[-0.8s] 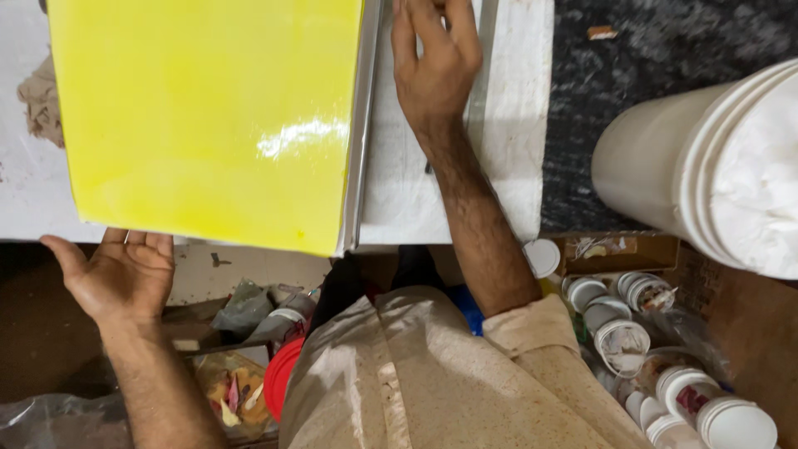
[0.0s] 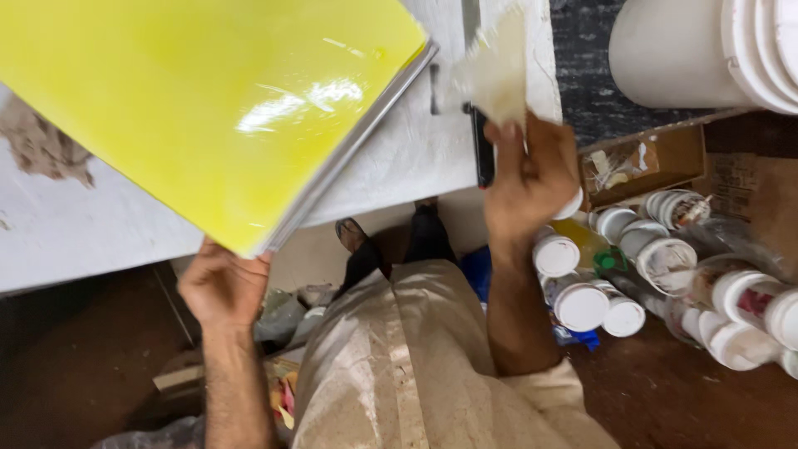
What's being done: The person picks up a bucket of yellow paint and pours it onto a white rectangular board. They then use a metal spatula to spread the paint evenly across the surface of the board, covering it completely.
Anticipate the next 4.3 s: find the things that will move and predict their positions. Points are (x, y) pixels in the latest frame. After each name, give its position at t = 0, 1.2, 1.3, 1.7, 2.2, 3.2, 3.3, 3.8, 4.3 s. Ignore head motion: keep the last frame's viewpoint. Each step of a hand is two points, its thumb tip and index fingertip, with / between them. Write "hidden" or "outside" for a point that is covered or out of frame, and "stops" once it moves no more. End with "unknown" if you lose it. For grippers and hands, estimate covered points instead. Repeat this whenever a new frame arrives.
yellow glazed rectangular cake on board: (206, 56) (214, 66) (211, 66) (176, 68) (202, 58) (201, 46) (197, 44) (182, 50) (160, 61)
white triangular plastic scraper: (495, 72) outside outside (342, 78) (478, 180) (399, 240) (466, 189) outside outside
long knife with black handle: (473, 44) (473, 44) (473, 44) (473, 44) (473, 44) (473, 44) (473, 44) (473, 44) (447, 5)
left hand: (224, 251)/(231, 213) (198, 244)/(207, 209) (188, 252)/(200, 209) (235, 263)/(231, 201) (330, 251)/(321, 188) (310, 244)/(297, 174) (308, 247)/(294, 178) (252, 256)/(244, 199) (106, 268)/(163, 232)
right hand: (511, 129)/(518, 111) (495, 52)/(508, 26) (459, 3)/outside (356, 144)/(352, 121) (488, 228)/(492, 216) (436, 272)/(450, 256) (476, 233)/(483, 220) outside (484, 122)/(500, 90)

